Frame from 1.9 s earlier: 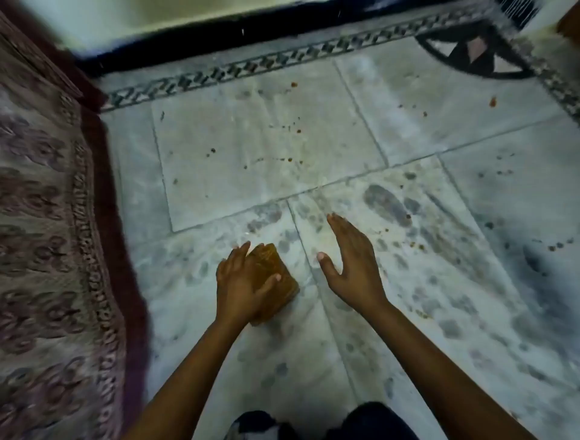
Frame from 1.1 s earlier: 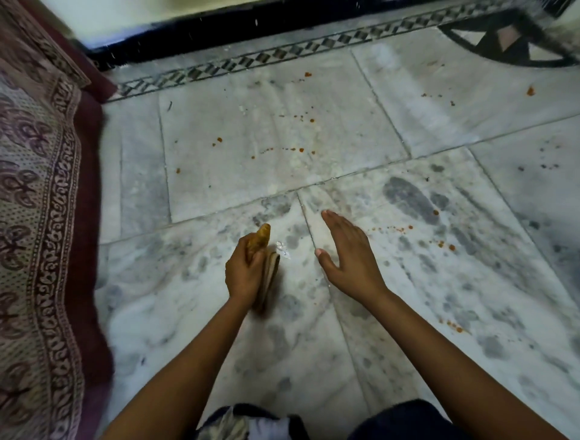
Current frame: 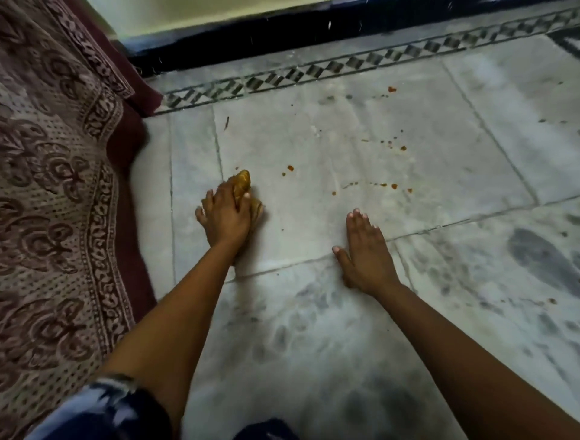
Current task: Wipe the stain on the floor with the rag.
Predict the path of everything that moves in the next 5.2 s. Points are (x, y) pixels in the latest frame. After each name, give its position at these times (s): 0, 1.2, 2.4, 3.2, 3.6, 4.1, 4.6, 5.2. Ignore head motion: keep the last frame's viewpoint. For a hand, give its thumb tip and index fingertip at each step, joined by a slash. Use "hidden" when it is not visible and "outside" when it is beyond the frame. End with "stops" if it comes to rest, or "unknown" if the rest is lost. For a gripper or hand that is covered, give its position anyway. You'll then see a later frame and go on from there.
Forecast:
folded mustard-yellow rag: (241, 204) (264, 246) (277, 194) (242, 195) (276, 192) (272, 184) (273, 199) (249, 163)
left hand: (244, 194)/(233, 179) (280, 247)/(263, 219) (296, 200)/(282, 176) (255, 196)/(239, 175) (292, 200)/(285, 175) (288, 191)/(282, 169) (287, 203)/(282, 185) (269, 159)/(246, 146)
right hand: (338, 246)/(353, 211) (335, 244)/(357, 215) (343, 246)/(358, 218) (334, 210)/(356, 184) stops

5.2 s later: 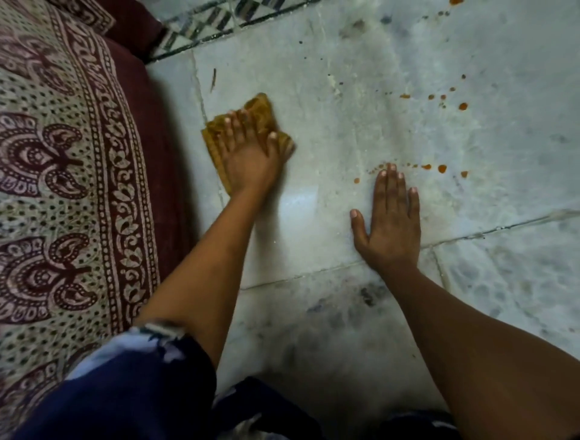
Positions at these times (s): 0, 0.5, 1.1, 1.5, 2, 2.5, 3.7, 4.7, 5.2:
folded mustard-yellow rag: (246, 141) (266, 121) (345, 159) (360, 151) (381, 186) (361, 215) (417, 180) (399, 170) (377, 154)
left hand: (270, 136)/(240, 116) (296, 119)/(273, 92) (376, 164)/(368, 127) (394, 156)/(384, 123) (411, 197)/(405, 159) (383, 233)/(384, 194) (442, 200)/(446, 166) (408, 198)/(428, 171) (382, 178)/(403, 147)
right hand: (356, 207)/(387, 171) (357, 208)/(387, 170) (418, 202)/(456, 176) (468, 212)/(516, 187) (469, 212)/(516, 187) (471, 211)/(517, 188) (469, 212)/(514, 188) (468, 209)/(523, 189) (468, 209)/(522, 189)

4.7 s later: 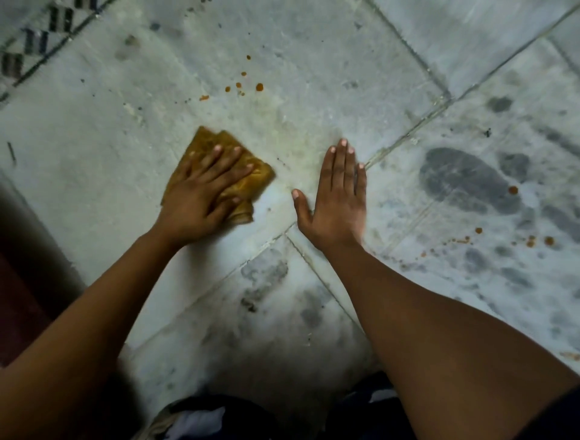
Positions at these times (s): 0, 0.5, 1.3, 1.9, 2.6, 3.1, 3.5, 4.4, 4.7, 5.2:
folded mustard-yellow rag: (220, 176) (191, 170) (140, 96) (140, 132) (87, 92) (124, 63) (113, 55) (150, 41) (206, 14) (199, 42)
left hand: (241, 198)/(252, 164) (209, 189)/(216, 151) (164, 86)/(141, 56) (165, 128)/(139, 92) (102, 80)/(73, 62) (152, 52)/(123, 22) (133, 39)/(110, 15) (168, 41)/(159, 9) (231, 19)/outside (222, 47)/(221, 13)
right hand: (299, 185)/(338, 146) (298, 185)/(337, 146) (263, 146)/(297, 107) (265, 147)/(299, 109) (265, 147)/(299, 110) (266, 146)/(299, 108) (267, 147)/(299, 111) (282, 101)/(316, 61) stops

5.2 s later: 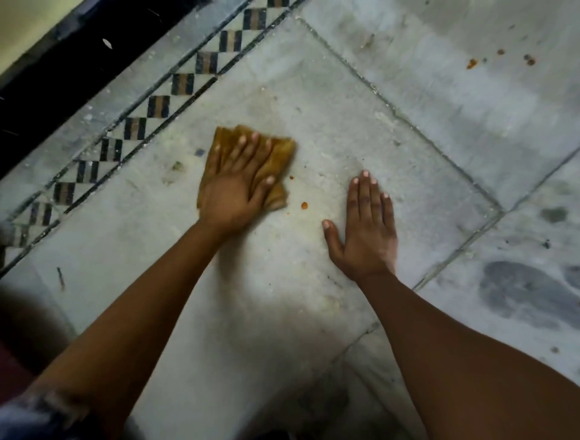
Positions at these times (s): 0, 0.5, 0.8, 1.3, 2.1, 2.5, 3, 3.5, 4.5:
folded mustard-yellow rag: (245, 170) (215, 195) (256, 116) (279, 120) (236, 206) (257, 262) (280, 249) (330, 160) (308, 213)
left hand: (269, 174)/(264, 140) (231, 206)/(226, 171) (285, 117)/(271, 83) (307, 122)/(293, 86) (248, 216)/(244, 177) (280, 278)/(281, 236) (306, 263)/(304, 221) (365, 177)/(355, 129) (333, 232)/(338, 193)
right hand: (329, 217)/(360, 179) (329, 216)/(360, 178) (329, 217)/(359, 178) (333, 215)/(360, 178) (337, 214)/(363, 176) (359, 228)/(395, 191) (361, 227)/(397, 190) (369, 225)/(412, 194) (377, 226)/(410, 192)

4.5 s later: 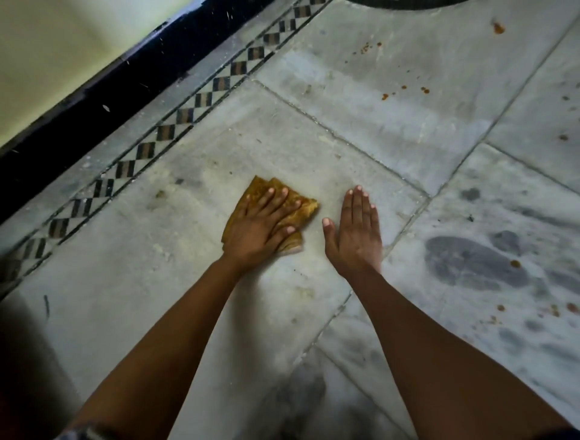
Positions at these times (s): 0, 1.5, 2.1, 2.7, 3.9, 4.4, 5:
folded mustard-yellow rag: (270, 215) (327, 62) (313, 73) (317, 56) (353, 48) (314, 52) (332, 47)
left hand: (292, 227)/(295, 197) (322, 45)/(311, 50) (336, 70)/(324, 47) (338, 49)/(324, 34) (376, 38)/(371, 25) (338, 44)/(327, 25) (357, 41)/(346, 23)
right hand: (327, 218)/(353, 190) (411, 120)/(434, 97) (407, 123)/(438, 105) stops

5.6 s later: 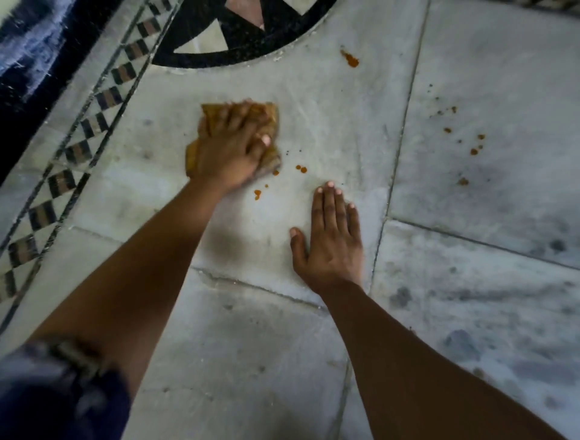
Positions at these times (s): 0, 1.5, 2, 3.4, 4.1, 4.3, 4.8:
folded mustard-yellow rag: (234, 141) (318, 49) (330, 68) (356, 88) (376, 58) (356, 82) (296, 73)
left hand: (262, 139)/(260, 109) (349, 47)/(342, 24) (361, 62)/(360, 38) (384, 92)/(396, 73) (407, 57)/(416, 37) (383, 82)/(392, 62) (320, 69)/(319, 46)
right hand: (296, 225)/(324, 187) (329, 180)/(365, 150) stops

